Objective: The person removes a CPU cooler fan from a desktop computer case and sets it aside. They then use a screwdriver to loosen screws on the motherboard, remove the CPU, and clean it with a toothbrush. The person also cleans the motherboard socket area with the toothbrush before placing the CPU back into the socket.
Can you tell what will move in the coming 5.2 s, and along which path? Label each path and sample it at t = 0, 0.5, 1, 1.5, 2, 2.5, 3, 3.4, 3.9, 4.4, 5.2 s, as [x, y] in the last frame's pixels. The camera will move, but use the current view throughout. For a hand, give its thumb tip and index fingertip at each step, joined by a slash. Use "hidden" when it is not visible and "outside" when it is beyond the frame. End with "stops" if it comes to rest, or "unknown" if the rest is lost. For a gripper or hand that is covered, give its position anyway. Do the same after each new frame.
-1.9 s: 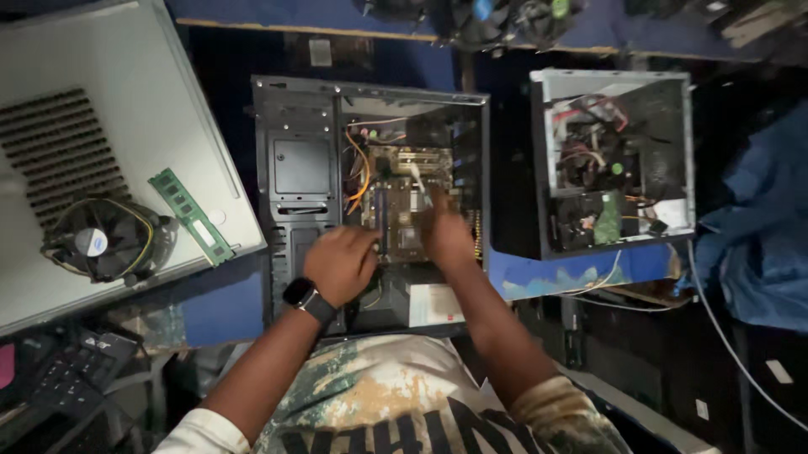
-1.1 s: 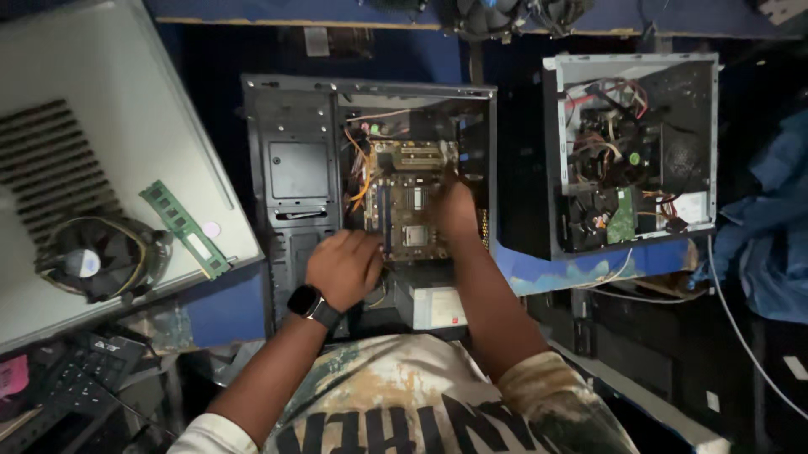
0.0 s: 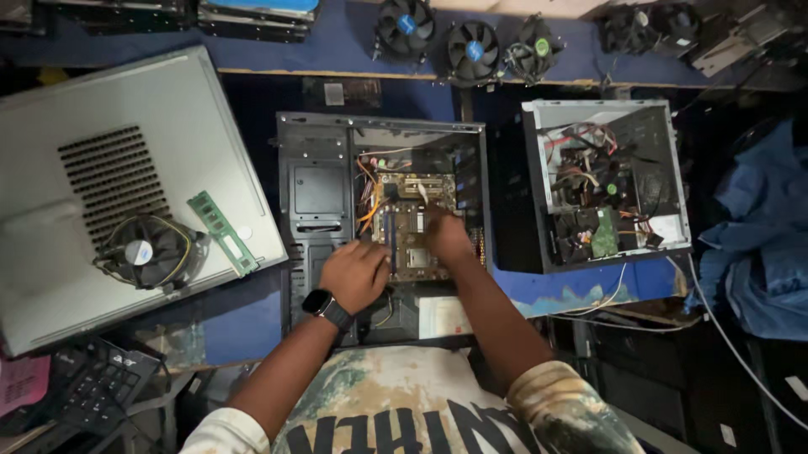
white toothbrush: [427, 203] [408, 206] [411, 194] [411, 221] [381, 224] [438, 227] [487, 221] [482, 223] [477, 229] [473, 230] [398, 233]
left hand: [386, 262]/[388, 253] [382, 262]/[383, 251] [382, 262]/[382, 251] [382, 261]/[383, 250] [383, 262]/[383, 252] [391, 270]/[394, 260] [397, 219]/[388, 212] [390, 231]/[379, 216] [401, 239]/[377, 217] [382, 239]/[368, 221] [368, 330]/[366, 308]
right hand: [420, 238]/[432, 214] [418, 232]/[415, 225] [417, 228]/[420, 216] [417, 231]/[416, 224] [382, 235]/[378, 226] [441, 255]/[441, 228] [480, 248]/[485, 230] [480, 250]/[483, 233] [477, 257]/[481, 239] [475, 258]/[478, 240] [419, 240]/[410, 234]

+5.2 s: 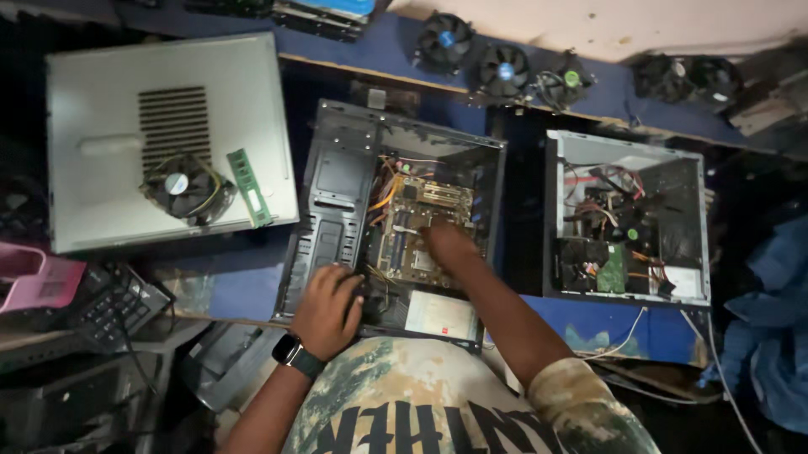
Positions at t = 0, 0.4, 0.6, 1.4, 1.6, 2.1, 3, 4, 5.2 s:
white toothbrush: [412, 231] [406, 221] [400, 227] [395, 227] [394, 221] [396, 223] [394, 247] [398, 243] [407, 257]
left hand: [360, 298]/[362, 276] [347, 289]/[342, 271] [347, 288]/[341, 268] [348, 288]/[342, 270] [348, 289]/[342, 271] stops
right hand: [430, 241]/[423, 235] [422, 238]/[427, 231] [419, 245]/[415, 238] [408, 245]/[416, 237] [408, 251]/[413, 237] [409, 246]/[413, 242] [415, 258]/[413, 250] [421, 253]/[415, 246] [433, 262]/[425, 255]

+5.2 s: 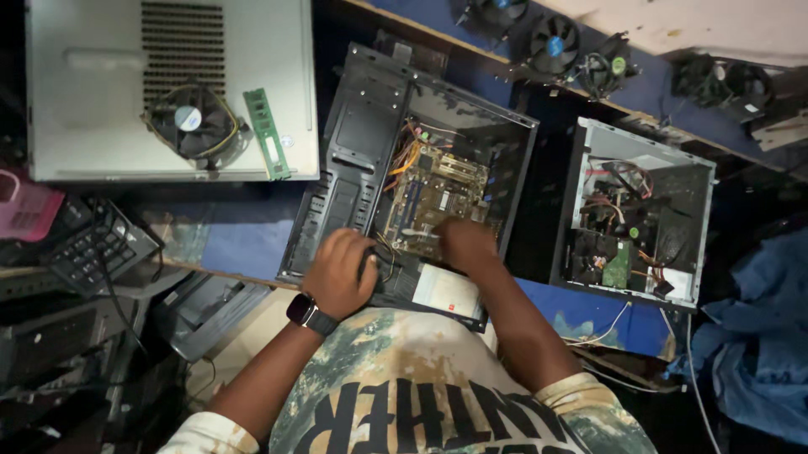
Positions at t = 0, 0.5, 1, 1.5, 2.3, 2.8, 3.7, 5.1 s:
white toothbrush: [420, 233] hidden hidden hidden [469, 207] [469, 201] [465, 220] [484, 212]
left hand: [370, 258]/[369, 242] [390, 257]/[385, 239] [427, 244]/[428, 229] [387, 246]/[387, 233] [415, 235]/[418, 226] stops
right hand: [446, 243]/[438, 235] [412, 227]/[418, 214] [409, 223]/[413, 220] [457, 230]/[458, 225] [474, 234]/[476, 231] [464, 216]/[469, 218] [472, 237]/[480, 237] [479, 234]/[486, 230]

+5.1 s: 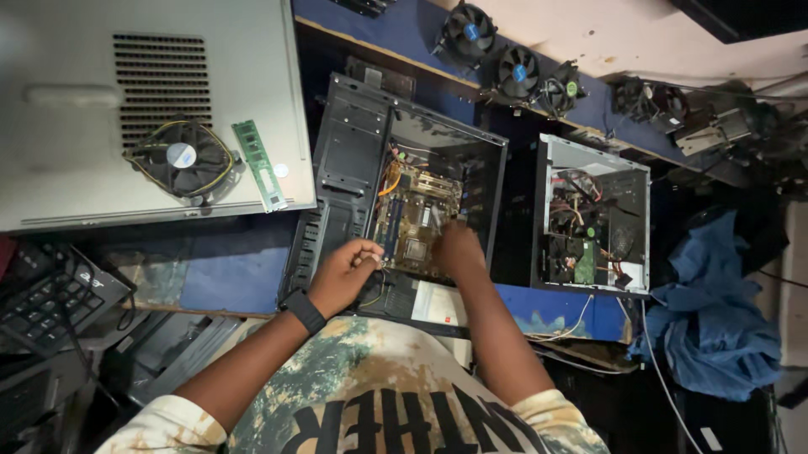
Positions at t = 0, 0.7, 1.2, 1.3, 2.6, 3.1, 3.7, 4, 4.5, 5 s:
white toothbrush: [442, 223] [419, 246] [439, 237] [432, 242] [498, 218] [494, 222] stops
left hand: [376, 260]/[380, 254] [372, 257]/[379, 252] [371, 259]/[378, 255] [370, 258]/[378, 254] [425, 217]/[433, 199] [421, 238]/[432, 192] [422, 235]/[446, 207] [416, 239]/[441, 211] [416, 239]/[444, 212] [424, 238]/[449, 220]
right hand: [440, 246]/[446, 241] [429, 260]/[430, 251] [439, 259]/[441, 258] [437, 261]/[438, 259] [487, 240]/[485, 233] [485, 242]/[484, 235] stops

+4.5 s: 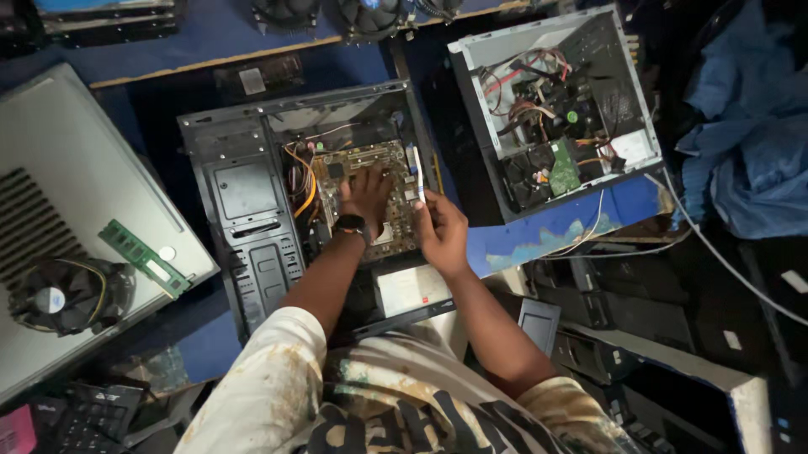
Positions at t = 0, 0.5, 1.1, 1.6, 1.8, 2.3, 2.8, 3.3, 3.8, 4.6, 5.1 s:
left hand: [377, 214]/[389, 173] [387, 207]/[401, 177] [386, 216]/[388, 208] [384, 213]/[403, 193] [388, 207]/[405, 188] [377, 224]/[381, 214] [367, 232]/[368, 222] [366, 233]/[368, 227] [364, 224]/[359, 215] [375, 234]/[382, 223] [379, 231]/[385, 228]

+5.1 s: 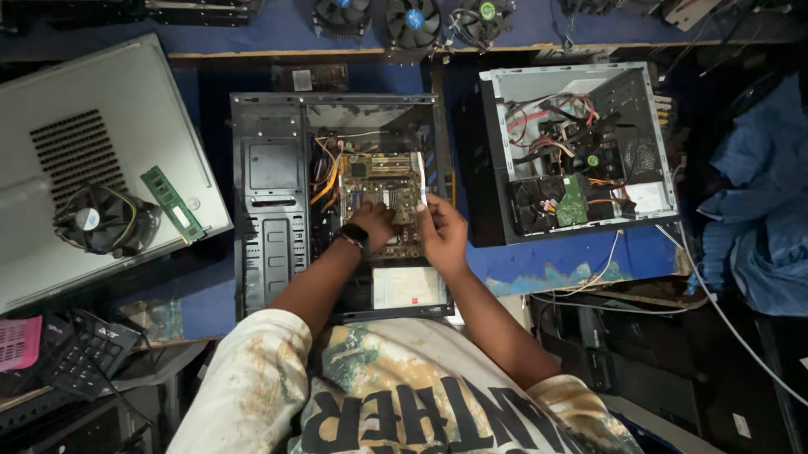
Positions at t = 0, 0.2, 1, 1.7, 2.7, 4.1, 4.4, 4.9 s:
left hand: [389, 234]/[395, 233] [392, 235]/[399, 233] [397, 236]/[401, 234] [396, 238]/[405, 234] [392, 238]/[402, 229] [400, 242]/[411, 241] [395, 241]/[403, 233] [386, 241]/[388, 218]

